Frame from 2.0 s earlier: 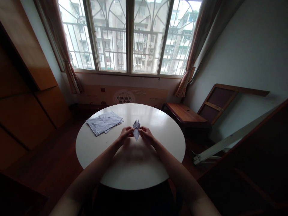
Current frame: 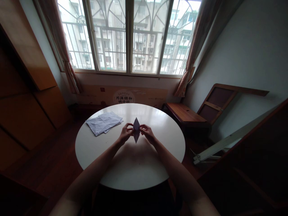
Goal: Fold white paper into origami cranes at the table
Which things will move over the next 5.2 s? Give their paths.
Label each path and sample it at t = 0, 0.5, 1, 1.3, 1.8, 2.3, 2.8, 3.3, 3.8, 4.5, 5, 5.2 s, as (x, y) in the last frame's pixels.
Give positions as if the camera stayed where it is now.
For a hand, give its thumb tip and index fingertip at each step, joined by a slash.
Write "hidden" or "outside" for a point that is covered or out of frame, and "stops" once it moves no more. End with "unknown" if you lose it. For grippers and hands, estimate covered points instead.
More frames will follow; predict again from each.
left hand: (137, 129)/(134, 126) (134, 130)/(134, 130) (139, 133)/(136, 128) (138, 131)/(137, 129) (139, 133)/(136, 129) (139, 133)/(140, 131) (138, 133)/(138, 128) (137, 131)/(133, 121) (137, 130)/(136, 134) stops
right hand: (139, 129)/(139, 128) (140, 130)/(139, 130) (138, 129)/(139, 126) (138, 130)/(139, 125) (138, 130)/(138, 126) (137, 133)/(135, 131) (138, 131)/(136, 132) (138, 130)/(139, 133) (138, 130)/(138, 133) (137, 131)/(138, 136) stops

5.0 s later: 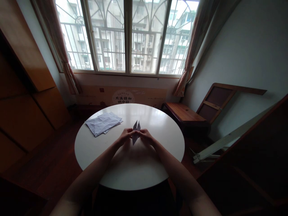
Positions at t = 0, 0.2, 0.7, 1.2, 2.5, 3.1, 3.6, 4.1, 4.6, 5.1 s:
right hand: (136, 132)/(138, 137) (136, 133)/(138, 138) (136, 131)/(136, 137) (137, 130)/(140, 137) (137, 131)/(139, 136) (138, 130)/(139, 134) (137, 131)/(138, 134) (140, 126)/(140, 130) (142, 125)/(141, 130) (143, 124)/(142, 129)

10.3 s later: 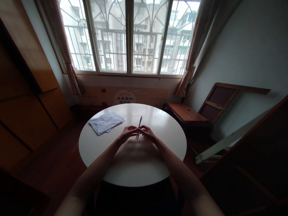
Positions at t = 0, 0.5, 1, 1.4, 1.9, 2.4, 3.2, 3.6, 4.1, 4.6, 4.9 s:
folded white origami paper: (139, 129) (139, 129) (139, 129) (139, 129) (139, 129) (138, 128) (139, 128) (138, 129) (136, 132) (135, 135) (135, 136)

